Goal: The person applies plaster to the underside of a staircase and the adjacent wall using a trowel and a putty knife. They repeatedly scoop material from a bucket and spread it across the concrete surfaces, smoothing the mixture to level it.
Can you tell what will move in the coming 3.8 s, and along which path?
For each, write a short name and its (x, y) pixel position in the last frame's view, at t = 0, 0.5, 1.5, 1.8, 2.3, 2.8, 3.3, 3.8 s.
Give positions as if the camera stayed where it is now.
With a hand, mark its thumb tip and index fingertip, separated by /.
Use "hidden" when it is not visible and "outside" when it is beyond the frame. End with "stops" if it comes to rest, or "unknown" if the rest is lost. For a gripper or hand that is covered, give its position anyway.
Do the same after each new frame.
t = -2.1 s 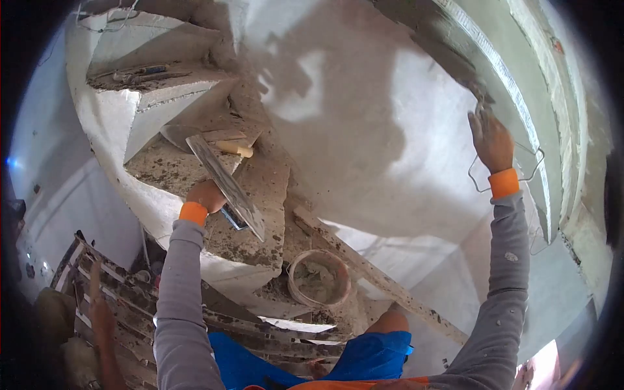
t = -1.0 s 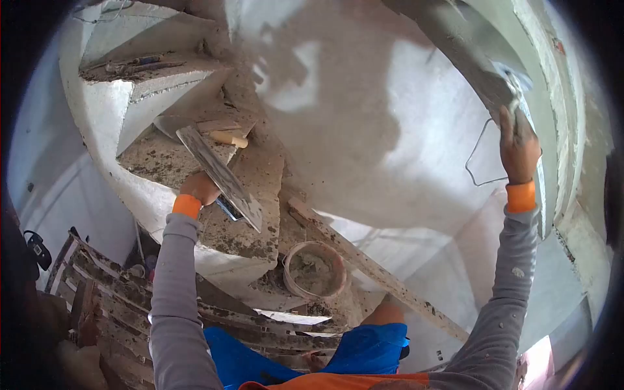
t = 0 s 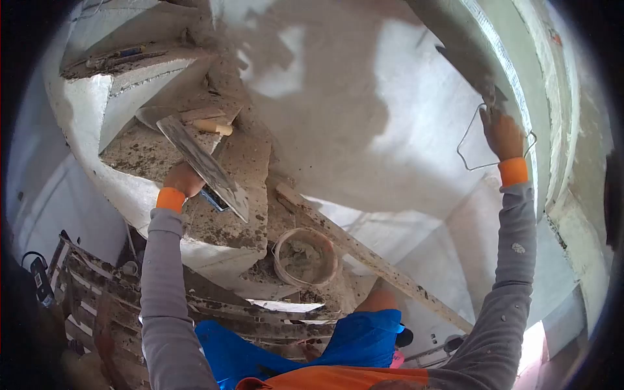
pointed mason's trowel: (478, 77) (449, 39) (471, 69) (493, 59) (483, 79) (522, 128) (333, 268) (338, 279)
left hand: (209, 171)/(206, 163) (207, 170)/(204, 161) (208, 171)/(206, 159) (206, 173)/(204, 162) (206, 170)/(204, 162) (208, 172)/(206, 163) (203, 175)/(201, 162) (193, 172)/(194, 163)
right hand: (483, 109)/(492, 112) (450, 71)/(462, 74) (473, 100)/(482, 103) (485, 89)/(494, 95) (490, 110)/(499, 110) (506, 159)/(509, 165) (348, 298)/(350, 291) (346, 313)/(349, 309)

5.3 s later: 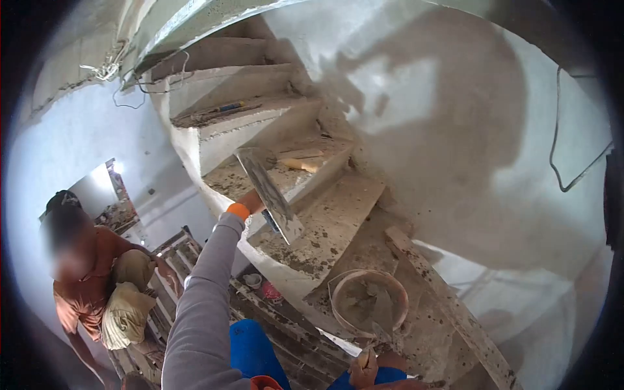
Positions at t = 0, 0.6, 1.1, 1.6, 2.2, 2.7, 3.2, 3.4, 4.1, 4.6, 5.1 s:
pointed mason's trowel: (380, 322) (370, 314) (365, 314) (383, 306) (380, 301) (375, 302) (372, 307) (371, 308) (401, 286) (315, 33) (339, 11)
right hand: (356, 359)/(368, 346) (350, 356)/(355, 343) (346, 354)/(353, 342) (377, 340)/(387, 330) (408, 311)/(409, 309) (401, 314)/(404, 308) (399, 316)/(400, 315) (399, 323)/(402, 319) (408, 321)/(421, 304) (355, 81)/(364, 62) (368, 58)/(380, 41)

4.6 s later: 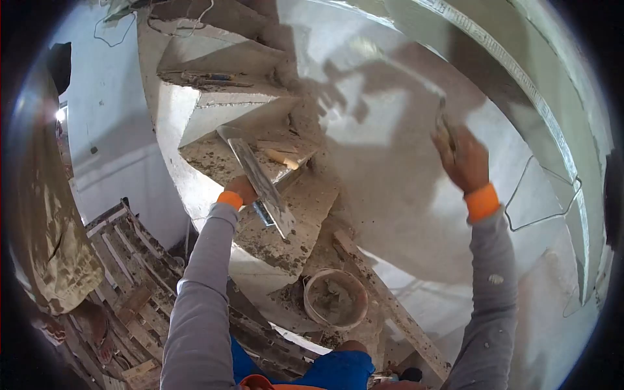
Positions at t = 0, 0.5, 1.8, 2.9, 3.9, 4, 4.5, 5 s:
pointed mason's trowel: (421, 81) (438, 72) (425, 47) (403, 23) (413, 43) (417, 52) (459, 52) (445, 70)
right hand: (437, 136)/(444, 124) (443, 119)/(451, 109) (432, 89)/(440, 84) (410, 62)/(419, 58) (417, 78)/(425, 76) (420, 85)/(428, 80) (458, 90)/(466, 78) (454, 107)/(460, 101)

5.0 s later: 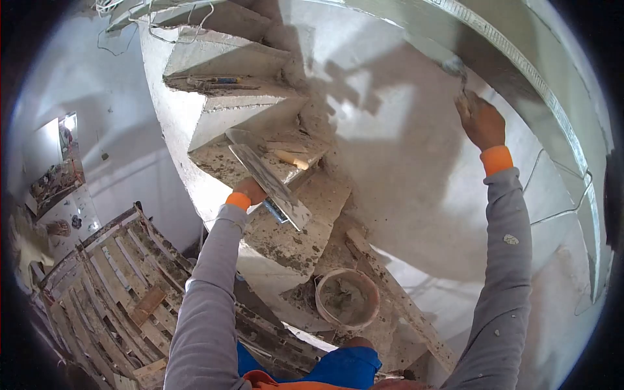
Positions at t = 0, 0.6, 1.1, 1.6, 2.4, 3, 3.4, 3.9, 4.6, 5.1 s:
pointed mason's trowel: (449, 63) (446, 64) (430, 53) (438, 37) (406, 26) (440, 53) (496, 70) (479, 76) (549, 112) (525, 123)
right hand: (460, 101)/(466, 95) (454, 101)/(461, 94) (439, 92)/(445, 81) (438, 75)/(447, 67) (413, 64)/(420, 60) (447, 93)/(455, 85) (492, 106)/(499, 98) (483, 116)/(489, 111) (542, 157)/(545, 154) (532, 163)/(540, 164)

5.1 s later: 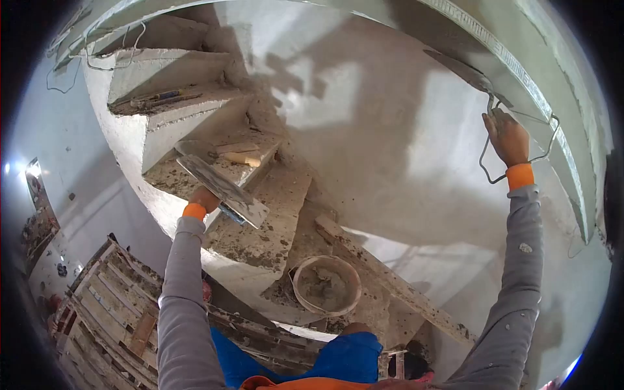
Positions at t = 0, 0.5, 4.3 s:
pointed mason's trowel: (472, 76) (519, 67) hidden
right hand: (487, 115)/(496, 116) (509, 109)/(515, 104) unknown

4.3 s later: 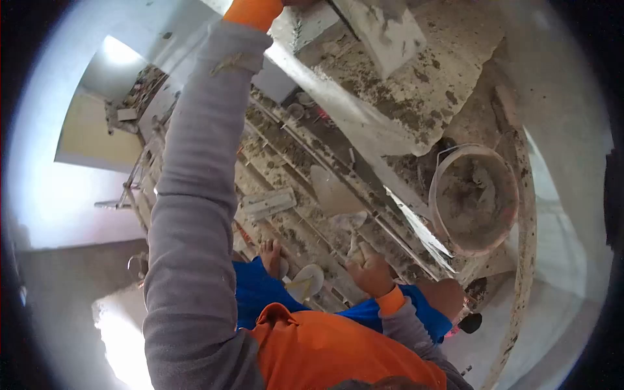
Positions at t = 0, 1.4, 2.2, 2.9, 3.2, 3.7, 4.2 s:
pointed mason's trowel: hidden (477, 270) (495, 244) (475, 201) (488, 201) (476, 204) (472, 214)

